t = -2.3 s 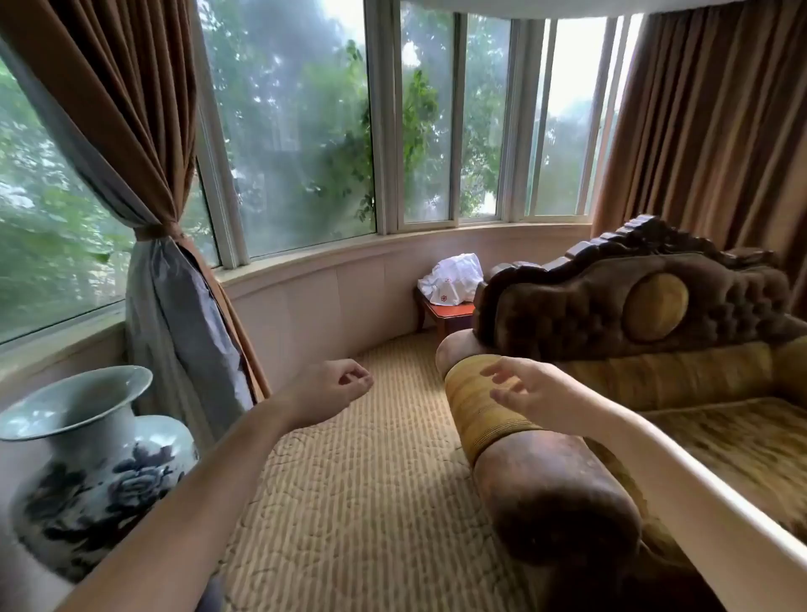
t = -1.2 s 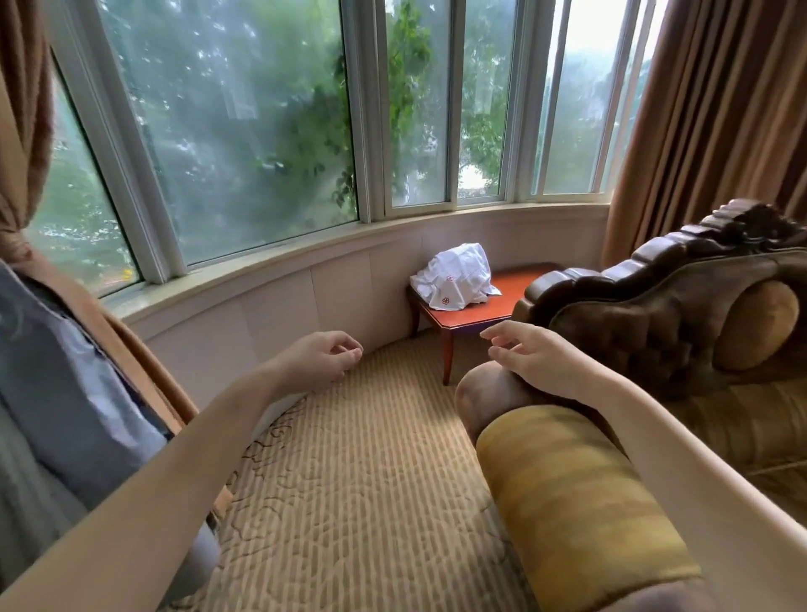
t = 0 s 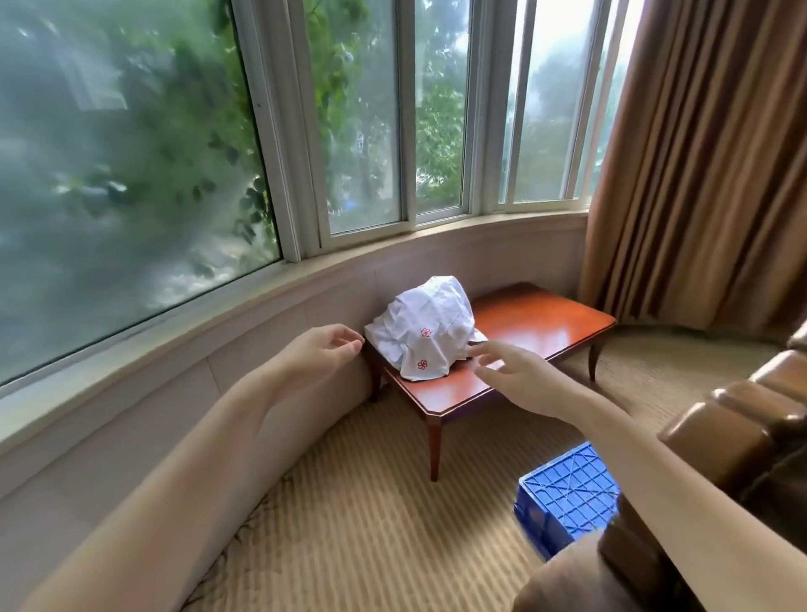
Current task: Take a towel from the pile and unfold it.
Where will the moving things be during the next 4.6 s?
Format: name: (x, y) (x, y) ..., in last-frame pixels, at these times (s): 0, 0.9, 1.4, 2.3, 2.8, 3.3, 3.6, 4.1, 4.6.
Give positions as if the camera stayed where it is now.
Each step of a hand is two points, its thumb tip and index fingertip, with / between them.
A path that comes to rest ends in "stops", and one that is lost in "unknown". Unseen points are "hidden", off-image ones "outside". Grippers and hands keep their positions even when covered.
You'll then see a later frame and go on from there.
left hand: (359, 341)/(365, 338) (428, 248)/(430, 251) (436, 234)/(437, 236) (462, 230)/(463, 232) (459, 235)/(459, 237) (439, 280)/(440, 283) (427, 294)/(425, 298) (423, 319)/(418, 319) (426, 311)/(405, 323)
right hand: (472, 368)/(462, 353) (469, 255)/(464, 255) (471, 244)/(468, 246) (495, 225)/(491, 227) (484, 227)/(480, 231) (467, 259)/(464, 264) (451, 274)/(448, 278) (440, 287)/(433, 281) (440, 290)/(439, 289)

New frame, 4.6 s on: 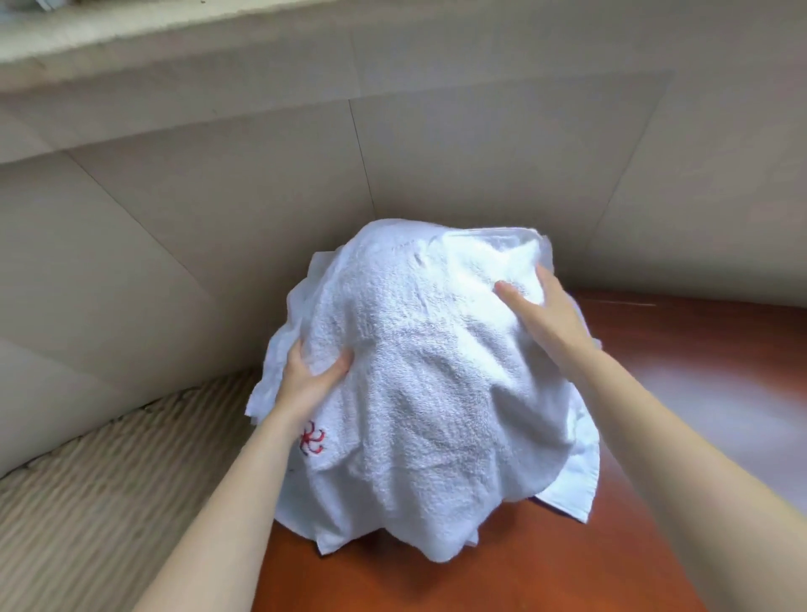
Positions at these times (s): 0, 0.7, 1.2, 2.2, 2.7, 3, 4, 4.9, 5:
large bundle of white towels: (429, 379) (440, 373) (551, 332) (738, 465) (704, 467) (728, 468) (711, 594) stops
small bundle of white towels with purple flower: hidden hidden hidden (444, 381) (444, 381) (444, 381) (416, 385) (795, 203) outside
left hand: (359, 347)/(316, 331) (370, 335)/(371, 347) (519, 214)/(513, 225) (765, 446)/(704, 358) (729, 468)/(727, 372) (695, 442)/(666, 383) (384, 369)/(366, 379) (796, 152)/(721, 210) outside
right hand: (494, 284)/(529, 261) (501, 314)/(509, 321) (729, 255)/(731, 273) outside (759, 481)/(805, 411) outside (426, 358)/(441, 367) outside outside

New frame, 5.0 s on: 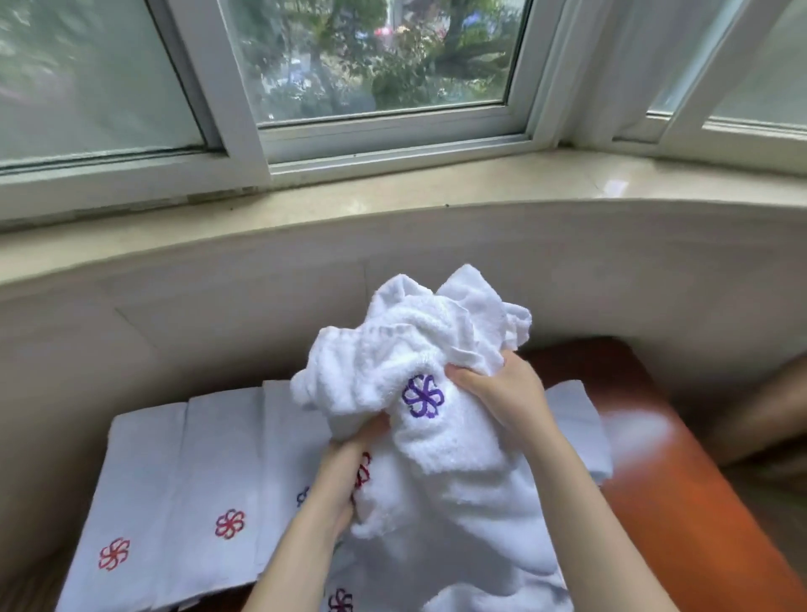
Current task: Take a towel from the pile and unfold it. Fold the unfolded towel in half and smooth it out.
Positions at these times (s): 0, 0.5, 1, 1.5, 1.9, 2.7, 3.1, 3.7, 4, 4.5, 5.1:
small bundle of white towels with purple flower: (429, 410) (489, 466) (473, 460) (478, 449) (501, 452) (496, 460) (514, 521) stops
white towel with red flower: hidden hidden (452, 497) (471, 496) (502, 500) (445, 478) (445, 478) (445, 478) (445, 478) (445, 478) (491, 478)
left hand: (392, 416)/(393, 420) (489, 510)/(443, 444) (428, 457)/(382, 438) (415, 495)/(407, 513) (436, 505)/(431, 516) (356, 538)/(354, 517) (279, 519)/(271, 521) (270, 524)/(255, 522) (267, 520)/(274, 496) (288, 470)/(271, 450) outside
right hand: (447, 366)/(462, 357) (514, 455)/(537, 419) (464, 438)/(470, 402) (480, 391)/(478, 377) (470, 403)/(476, 398) (434, 454)/(426, 422) (335, 507)/(349, 501) (334, 499)/(345, 498) (343, 479)/(348, 476) (324, 475)/(334, 446) (456, 599)/(459, 563)

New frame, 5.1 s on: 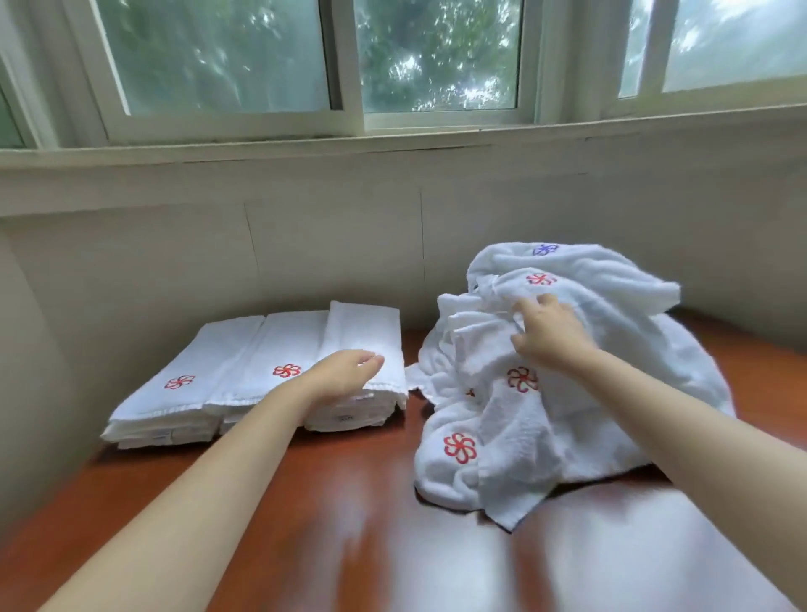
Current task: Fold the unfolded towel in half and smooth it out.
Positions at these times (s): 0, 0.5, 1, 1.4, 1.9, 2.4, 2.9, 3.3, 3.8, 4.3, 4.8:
white towel with red flower: (549, 315) (560, 317) (552, 368) (484, 379) (306, 461) (267, 499) (269, 491) (291, 505) (299, 457) (291, 382) (311, 527)
left hand: (381, 356)/(383, 373) (500, 352)/(497, 344) (488, 319)/(514, 338) (381, 382)/(377, 365) (141, 466)/(140, 411) (189, 525)/(174, 492) (263, 557)/(249, 532) (246, 561)/(244, 565) (52, 460)/(57, 447) outside (116, 337)/(85, 312)
right hand: (516, 331)/(515, 307) (536, 353)/(539, 302) (504, 341)/(508, 354) (435, 442)/(406, 443) (430, 420)/(419, 400) (404, 475)/(394, 450) (424, 421)/(422, 421) (415, 484)/(398, 427) (483, 381)/(478, 372) outside (477, 273)/(497, 250)

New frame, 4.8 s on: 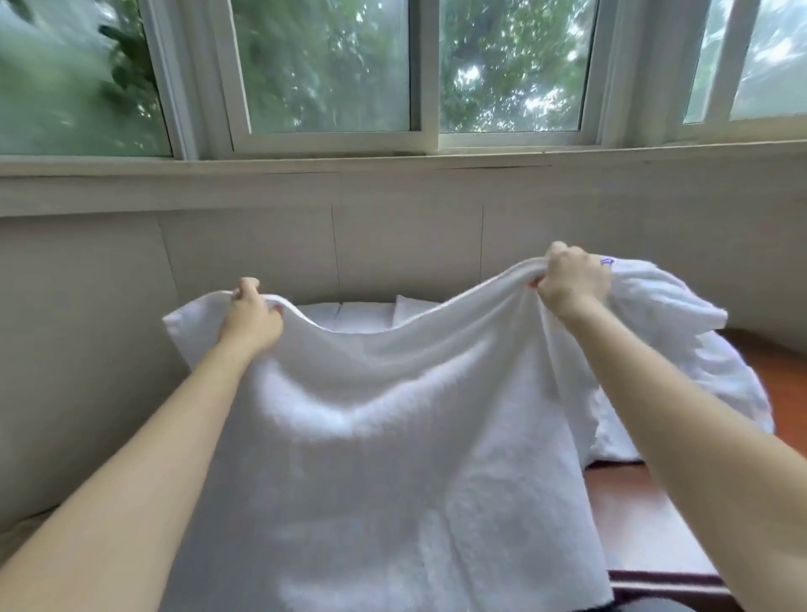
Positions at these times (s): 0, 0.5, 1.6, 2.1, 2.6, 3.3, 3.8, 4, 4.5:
large bundle of white towels: (700, 391) (700, 391) (654, 370) (655, 376) (636, 375) stops
small bundle of white towels with purple flower: (656, 297) (656, 297) (631, 297) (648, 295) (626, 298) stops
white towel with red flower: (397, 454) (390, 497) (444, 437) (444, 437) (410, 488) (406, 499) (422, 498) (424, 507) (405, 497)
left hand: (273, 304)/(251, 285) (367, 456)/(349, 434) (610, 368)/(564, 365) (629, 385)/(620, 376) (445, 442)/(445, 436) (413, 462)/(407, 439) (421, 462)/(417, 435) (423, 466)/(420, 438) (315, 442)/(306, 426)
right hand: (537, 277)/(555, 260) (465, 447)/(465, 433) (584, 414)/(622, 380) (675, 420)/(704, 396) (584, 435)/(584, 432) (630, 431)/(623, 434) (592, 426)/(602, 410) (542, 448)/(539, 439) (541, 429)/(539, 425)

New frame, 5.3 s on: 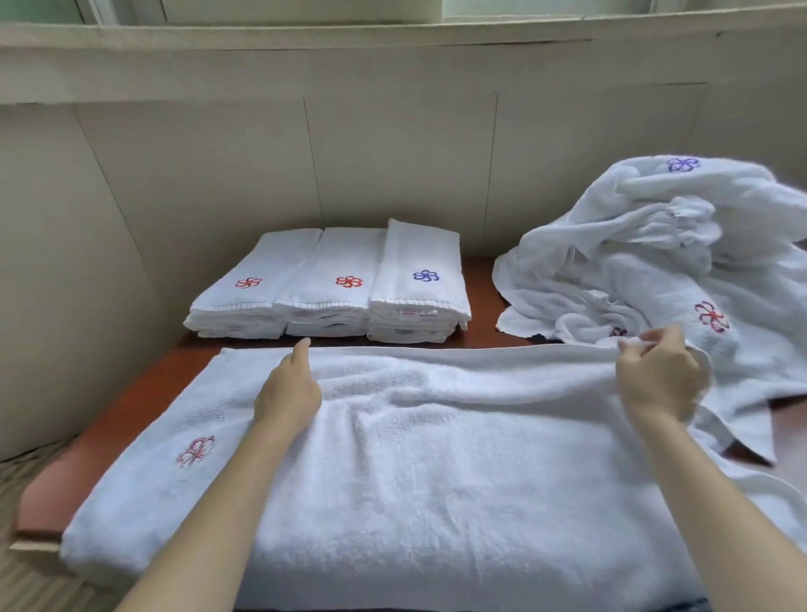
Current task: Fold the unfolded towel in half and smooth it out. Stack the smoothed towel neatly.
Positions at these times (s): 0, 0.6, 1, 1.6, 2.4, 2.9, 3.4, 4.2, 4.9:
white towel with red flower: (422, 473) (443, 473) (441, 475) (433, 464) (435, 492) (404, 483) (372, 453) (405, 453) (437, 472)
left hand: (303, 378)/(301, 336) (389, 376)/(389, 341) (346, 362)/(343, 362) (283, 385)/(282, 359) (207, 468)/(203, 433) (167, 408)/(132, 413) (133, 385)/(112, 406) (128, 422)/(128, 431) (430, 416)/(424, 389)
right hand: (631, 343)/(644, 340) (552, 377)/(533, 343) (562, 381)/(552, 379) (595, 376)/(592, 374) (612, 440)/(617, 423) (461, 379)/(457, 356) (449, 366)/(445, 366) (399, 395)/(392, 371) (536, 424)/(535, 394)

